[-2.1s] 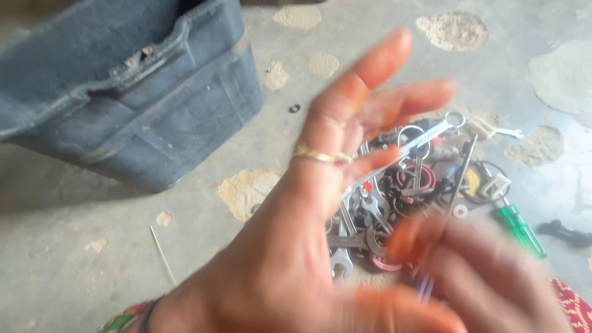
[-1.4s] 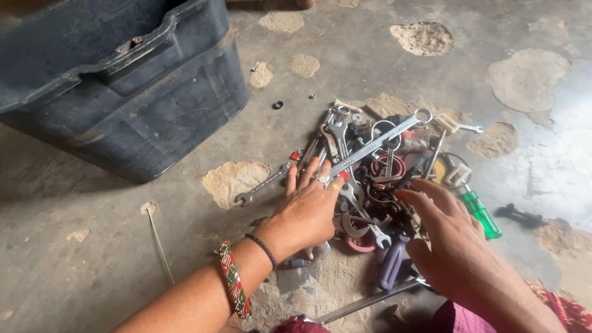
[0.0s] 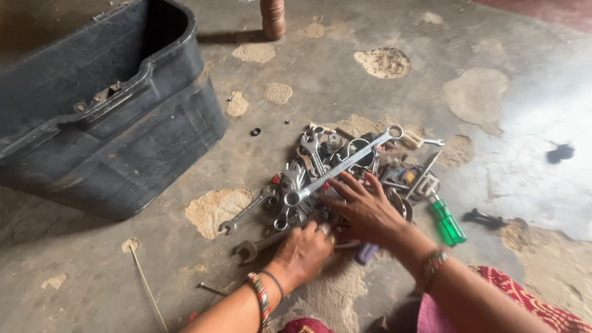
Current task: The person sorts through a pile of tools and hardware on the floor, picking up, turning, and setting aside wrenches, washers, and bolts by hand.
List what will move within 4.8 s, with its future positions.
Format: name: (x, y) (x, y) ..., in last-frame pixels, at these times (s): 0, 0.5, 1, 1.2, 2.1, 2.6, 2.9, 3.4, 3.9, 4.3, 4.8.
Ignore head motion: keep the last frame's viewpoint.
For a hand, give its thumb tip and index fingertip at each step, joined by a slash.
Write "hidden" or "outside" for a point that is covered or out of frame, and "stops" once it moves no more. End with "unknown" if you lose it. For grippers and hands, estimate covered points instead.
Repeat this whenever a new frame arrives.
dark bolt with nut: (485, 219) (485, 219) (485, 219) (485, 219) (485, 219) (485, 219) (471, 211) (452, 199) (399, 191) (346, 183) (353, 182)
left hand: (322, 247)/(328, 239) (400, 295)/(398, 289) (395, 227)/(394, 214) (403, 322)/(401, 309) (364, 180)/(361, 158) (371, 178)/(372, 160) (391, 192)/(396, 178) (388, 181)/(391, 166) (367, 184)/(369, 185) (341, 173)/(335, 184) (345, 173)/(343, 179)
right hand: (340, 238)/(317, 194) (418, 278)/(419, 250) (411, 220)/(436, 206) (401, 193)/(423, 174) (393, 206)/(384, 182) (382, 186)/(383, 168) (464, 200)/(463, 177) (458, 202)/(460, 201) (371, 189)/(359, 196) (362, 187)/(357, 187) (369, 185)/(367, 181)

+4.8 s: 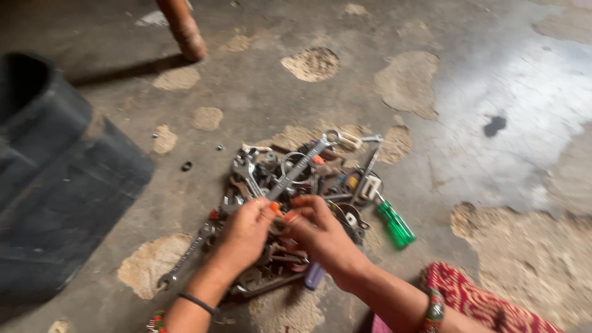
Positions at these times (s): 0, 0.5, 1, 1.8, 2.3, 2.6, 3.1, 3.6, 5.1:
dark bolt with nut: (280, 217) (276, 218) (275, 223) (281, 224) (281, 218) (281, 221) (285, 218) (284, 216) (268, 217)
left hand: (273, 208)/(275, 212) (263, 213)/(265, 216) (266, 207)/(266, 219) (272, 203)/(272, 222) (272, 205)/(273, 222) (270, 200)/(273, 226) (272, 199)/(268, 234) (279, 226)/(277, 207) (251, 197)/(254, 230)
right hand: (294, 219)/(293, 214) (287, 226)/(286, 219) (287, 225)/(286, 224) (294, 212)/(281, 233) (299, 209)/(288, 215) (298, 211)/(293, 203) (301, 219)/(298, 211) (303, 210)/(300, 208) (287, 230)/(288, 215)

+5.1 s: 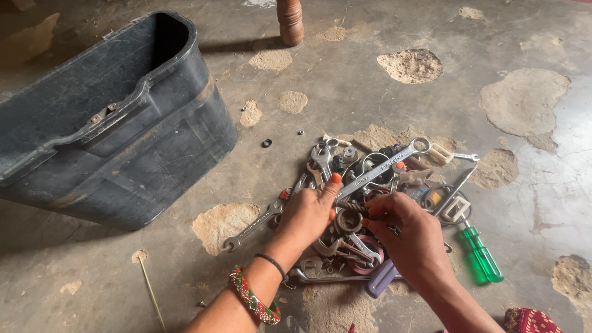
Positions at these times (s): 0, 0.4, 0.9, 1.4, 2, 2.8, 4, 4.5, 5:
dark bolt with nut: (352, 206) (365, 204) (377, 206) (383, 210) hidden hidden hidden hidden hidden
left hand: (339, 183)/(331, 216) (349, 191)/(344, 199) (328, 193)/(320, 212) (336, 227)/(346, 212) (332, 241)/(321, 228) (289, 209)/(294, 198) (278, 199)/(285, 188) (300, 226)/(299, 222) (305, 235)/(302, 232)
right hand: (371, 224)/(374, 210) (380, 212)/(380, 205) (389, 213)/(390, 206) (403, 206)/(394, 199) (407, 200)/(406, 188) (342, 261)/(336, 240) (355, 227)/(352, 214) (348, 231)/(344, 219) (344, 234)/(343, 226)

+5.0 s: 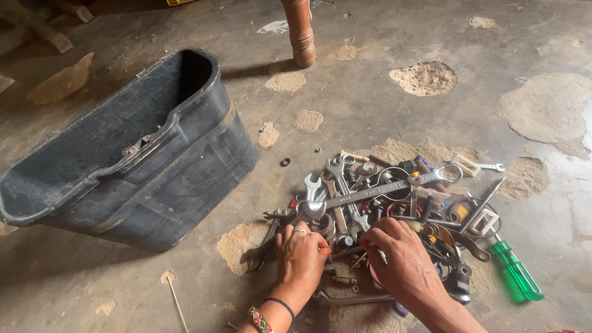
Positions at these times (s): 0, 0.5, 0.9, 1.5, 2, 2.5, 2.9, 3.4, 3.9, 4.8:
purple-handled screwdriver: (401, 307) (401, 307) (401, 307) (401, 307) (401, 307) (401, 307) (401, 307) (401, 307) (401, 307) (428, 291)
silver flat washer: hidden hidden hidden (318, 247) (373, 256) (370, 253) (374, 245) (366, 247) (416, 235) (517, 211)
left hand: (328, 251)/(325, 248) (336, 243)/(336, 241) (319, 251)/(318, 247) (318, 254)/(317, 241) (322, 250)/(315, 242) (318, 246)/(314, 246) (326, 243)/(318, 244) (354, 241)/(351, 242) (378, 252)/(368, 254) (438, 305)/(434, 274)
right hand: (368, 250)/(366, 242) (388, 232)/(368, 245) (385, 238)/(369, 243) (377, 240)/(366, 243) (376, 247)/(368, 243) (371, 252)/(362, 248) (370, 244)/(362, 249) (378, 233)/(362, 246) (475, 187)/(458, 186) (527, 180)/(519, 191)

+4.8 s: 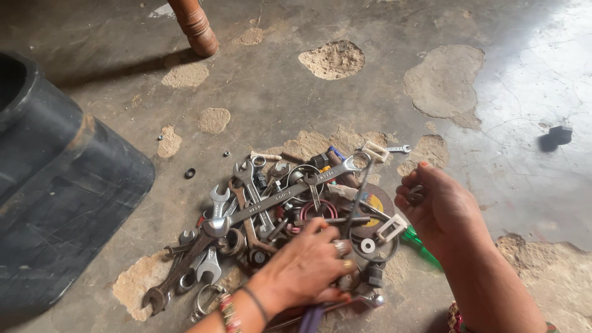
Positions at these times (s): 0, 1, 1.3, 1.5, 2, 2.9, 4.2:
silver flat washer: (416, 194) (405, 203) (383, 212) hidden hidden hidden hidden
silver flat washer: (368, 246) (382, 211) (386, 199) hidden hidden hidden hidden
left hand: (351, 306)/(348, 271) (365, 226)/(362, 228) (368, 188)/(363, 183) (307, 153)/(303, 145) (310, 208)/(277, 181) (278, 170)/(275, 167) (284, 170)/(278, 163)
right hand: (422, 162)/(416, 174) (401, 191)/(395, 181) (397, 180)/(376, 189) (402, 177)/(395, 175) (399, 178)/(389, 180) (332, 185)/(319, 197) (338, 181)/(328, 196)

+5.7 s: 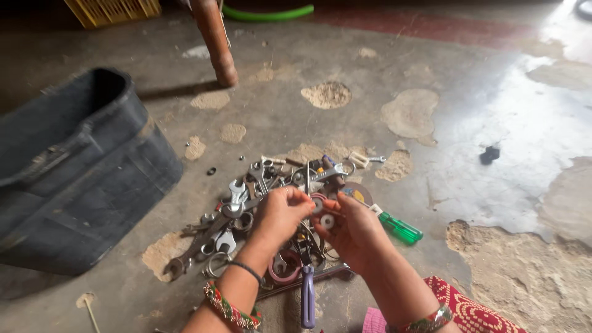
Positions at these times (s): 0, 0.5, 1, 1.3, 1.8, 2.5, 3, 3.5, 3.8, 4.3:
silver flat washer: (327, 221) (326, 229) (323, 247) (307, 239) (318, 231) hidden hidden (314, 227) (312, 223) (331, 229)
silver flat washer: (316, 205) (320, 217) hidden hidden hidden hidden hidden hidden hidden hidden
left hand: (313, 203)/(308, 203) (317, 210)/(318, 210) (289, 203)/(294, 199) (269, 202)/(273, 198) (258, 216)/(258, 215) (257, 247)/(258, 235) (259, 245)/(257, 235) (252, 225)/(264, 215) (254, 225)/(263, 216) (221, 209)/(233, 200)
right hand: (341, 193)/(327, 201) (350, 204)/(329, 209) (328, 229)/(320, 227) (312, 245)/(307, 228) (319, 228)/(316, 218) (319, 226)/(316, 219) (323, 230)/(320, 221) (315, 230)/(306, 220) (317, 223)/(307, 219) (331, 217)/(323, 216)

